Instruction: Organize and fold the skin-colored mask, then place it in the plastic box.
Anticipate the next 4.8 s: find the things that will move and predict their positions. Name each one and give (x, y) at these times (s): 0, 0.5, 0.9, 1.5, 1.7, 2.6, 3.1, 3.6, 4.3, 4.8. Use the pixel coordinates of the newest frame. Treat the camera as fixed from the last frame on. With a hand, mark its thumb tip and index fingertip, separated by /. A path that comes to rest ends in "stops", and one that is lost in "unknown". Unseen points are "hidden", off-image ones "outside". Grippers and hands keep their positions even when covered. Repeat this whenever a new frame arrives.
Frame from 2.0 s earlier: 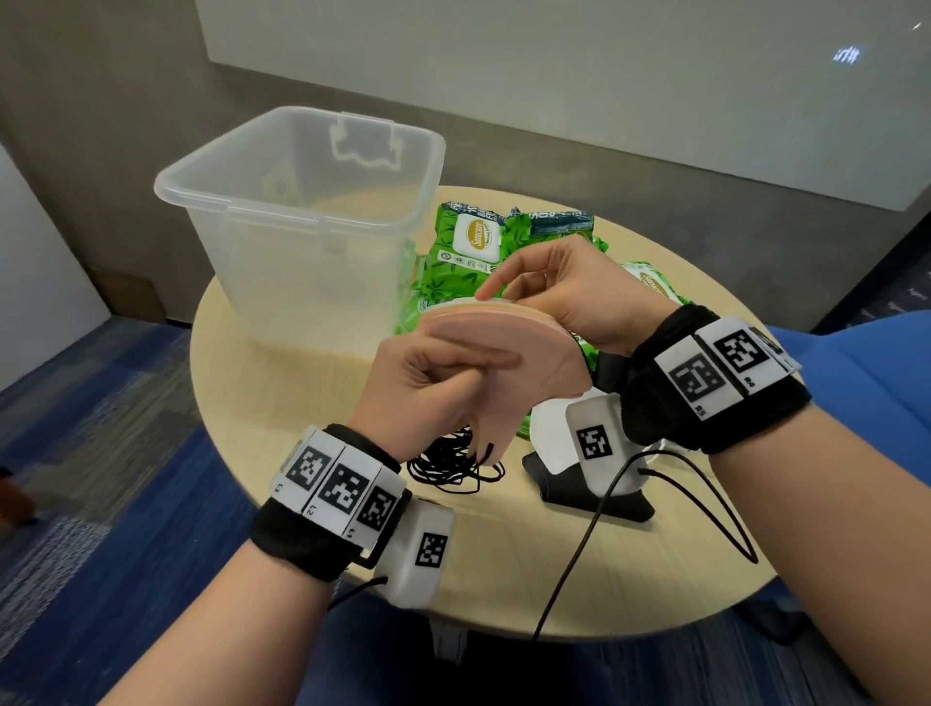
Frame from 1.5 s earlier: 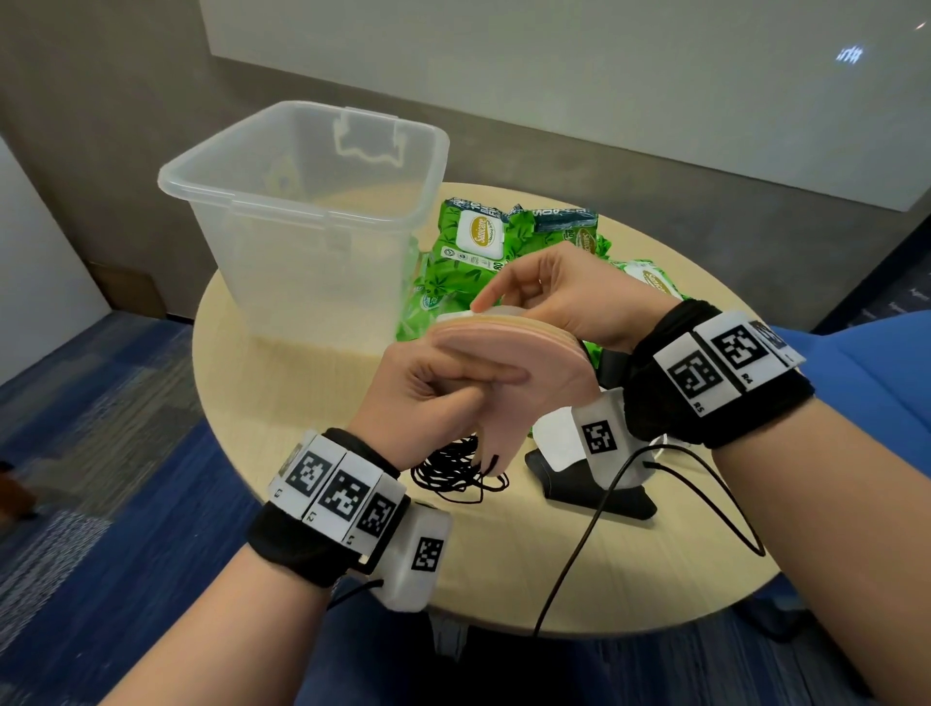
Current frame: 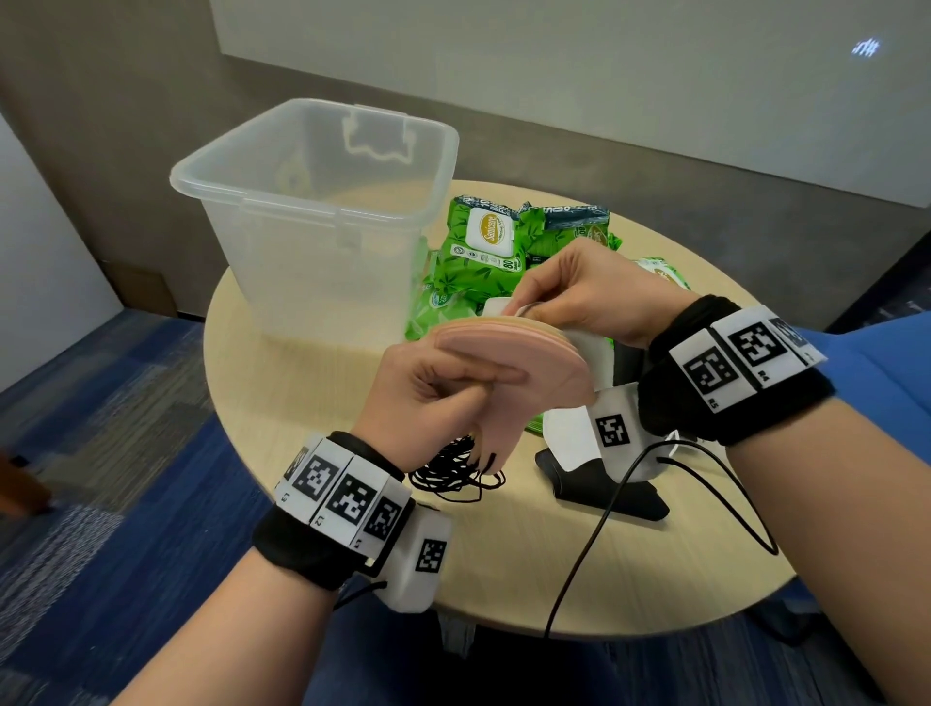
stack of skin-colored masks: (516, 376) (537, 389) (554, 394) (538, 385) (513, 354) (498, 335) (487, 346) (487, 346) (457, 333) (448, 332)
white mask: (567, 435) (567, 435) (567, 435) (567, 435) (567, 435) (567, 435) (590, 424) (580, 422) (562, 352) (525, 442)
left hand: (481, 383)/(522, 355) (500, 401)/(547, 378) (513, 404)/(563, 374) (506, 397)/(551, 377) (477, 372)/(521, 336) (478, 356)/(489, 307) (461, 362)/(482, 339) (459, 365)/(480, 344) (430, 350)/(443, 317) (423, 352)/(438, 322)
right hand: (509, 328)/(500, 322) (505, 335)/(501, 329) (508, 341)/(502, 340) (501, 335)/(476, 312) (525, 318)/(513, 315) (508, 338)/(493, 296) (604, 373)/(572, 365) (576, 395)/(594, 363) (549, 340)/(567, 347) (522, 413)/(505, 376)

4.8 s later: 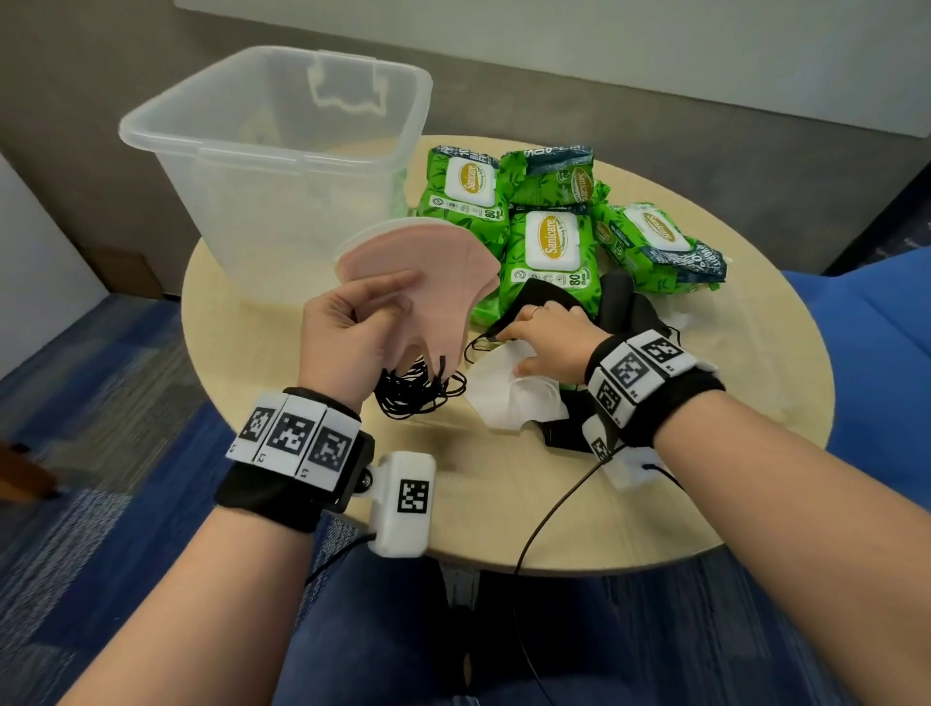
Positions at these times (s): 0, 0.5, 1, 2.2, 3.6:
stack of skin-colored masks: (426, 281) (424, 283) (434, 276) (458, 272) (470, 287)
white mask: (512, 390) (511, 388) (536, 260) (446, 199) (460, 217)
left hand: (402, 304)/(415, 271) (402, 303)/(415, 273) (404, 301)/(428, 281) (438, 292)/(459, 272) (454, 313)/(471, 283)
right hand: (511, 366)/(493, 330) (517, 367)/(509, 347) (544, 221)/(561, 221) (489, 294)/(465, 217) (473, 279)/(454, 230)

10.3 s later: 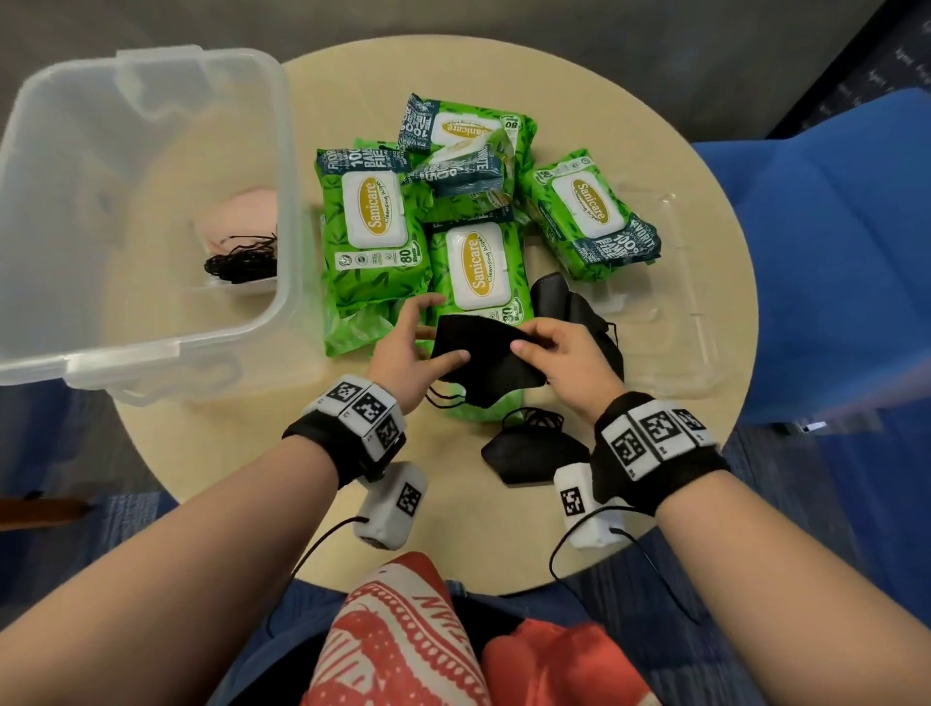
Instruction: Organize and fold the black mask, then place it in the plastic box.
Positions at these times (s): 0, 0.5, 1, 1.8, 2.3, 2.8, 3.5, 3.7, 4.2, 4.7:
black mask: (487, 357) (463, 344) (440, 337) (448, 299) (444, 283) (461, 282) (432, 285) (442, 314) (433, 311) (455, 301)
black mask: (575, 313) (562, 327) (562, 317) (486, 288) (467, 294) (588, 133) (563, 122) (424, 227) (445, 260) (477, 171)
left hand: (472, 352)/(450, 299) (446, 327)/(461, 302) (419, 320)/(442, 315) (459, 263)/(467, 263) (453, 264)/(450, 244) (427, 249)/(420, 226) (390, 242)/(383, 227) (422, 230)/(422, 226) (422, 226)/(439, 224) (410, 217)/(421, 227)
right hand: (507, 346)/(500, 338) (550, 327)/(588, 298) (562, 330)/(570, 322) (500, 268)/(503, 210) (458, 279)/(483, 246) (606, 157)/(598, 118) (584, 135)/(599, 142) (455, 278)/(459, 260) (442, 235)/(454, 169) (503, 126)/(535, 129)

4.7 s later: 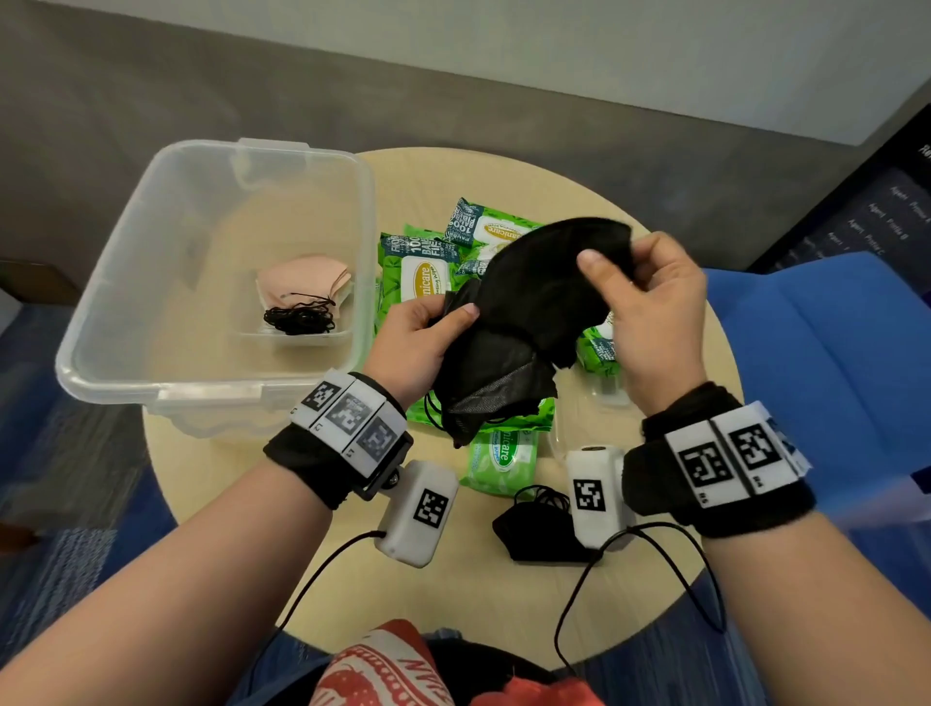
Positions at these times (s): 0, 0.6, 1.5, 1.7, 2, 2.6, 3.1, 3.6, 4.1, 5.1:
black mask: (487, 378) (477, 371) (475, 313) (490, 315) (478, 324) (474, 300) (477, 316) (491, 300) (482, 286) (463, 295)
black mask: (553, 288) (558, 296) (502, 376) (498, 393) (512, 414) (478, 391) (471, 400) (499, 390) (503, 380) (512, 342)
left hand: (480, 309)/(489, 318) (468, 303)/(479, 315) (475, 281)/(499, 313) (495, 315)/(507, 323) (455, 289)/(473, 291) (471, 294)/(486, 303) (456, 285)/(481, 311) (468, 304)/(481, 308) (485, 301)/(492, 293) (474, 288)/(474, 263)
right hand: (574, 258)/(601, 265) (590, 268)/(578, 246) (503, 326)/(523, 303) (517, 337)/(533, 328) (525, 382)/(526, 372) (485, 346)/(476, 332) (482, 358)/(474, 352) (526, 345)/(533, 341) (536, 340)/(537, 333) (524, 294)/(526, 249)

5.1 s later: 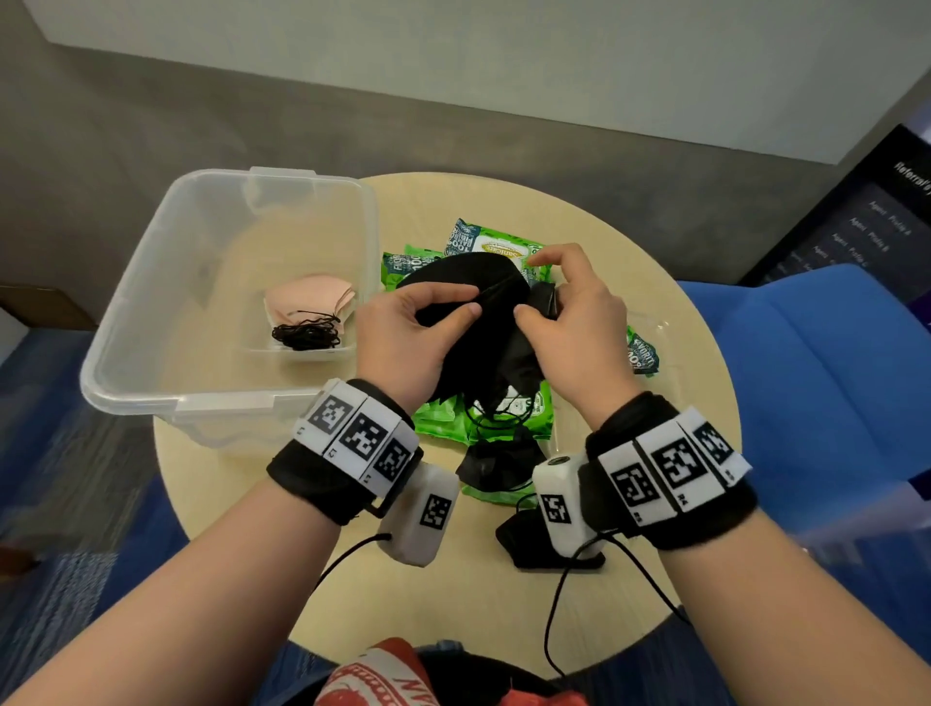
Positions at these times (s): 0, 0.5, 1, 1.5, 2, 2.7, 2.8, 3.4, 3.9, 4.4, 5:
black mask: (465, 306) (461, 311) (469, 292) (466, 285) (463, 285) (462, 320) (461, 320) (454, 339) (466, 315) (455, 344) (451, 446)
black mask: (512, 349) (501, 346) (498, 349) (502, 346) (566, 305) (495, 363) (498, 362) (491, 375) (489, 364) (495, 363) (523, 503)
left hand: (475, 299)/(475, 276) (478, 306)/(481, 285) (499, 304)/(497, 290) (478, 332)/(487, 290) (479, 316)/(471, 268) (474, 325)/(489, 310) (485, 327)/(497, 316) (464, 304)/(472, 312) (465, 304)/(492, 308) (441, 322)/(469, 305) (425, 425)/(454, 417)
right hand: (522, 305)/(522, 263) (535, 291)/(520, 277) (501, 311)/(523, 249) (509, 332)/(520, 312) (558, 291)/(582, 305) (476, 322)/(479, 269) (470, 325)/(481, 271) (469, 343)/(479, 293) (481, 323)/(490, 316) (491, 317)/(510, 304) (521, 469)/(530, 453)

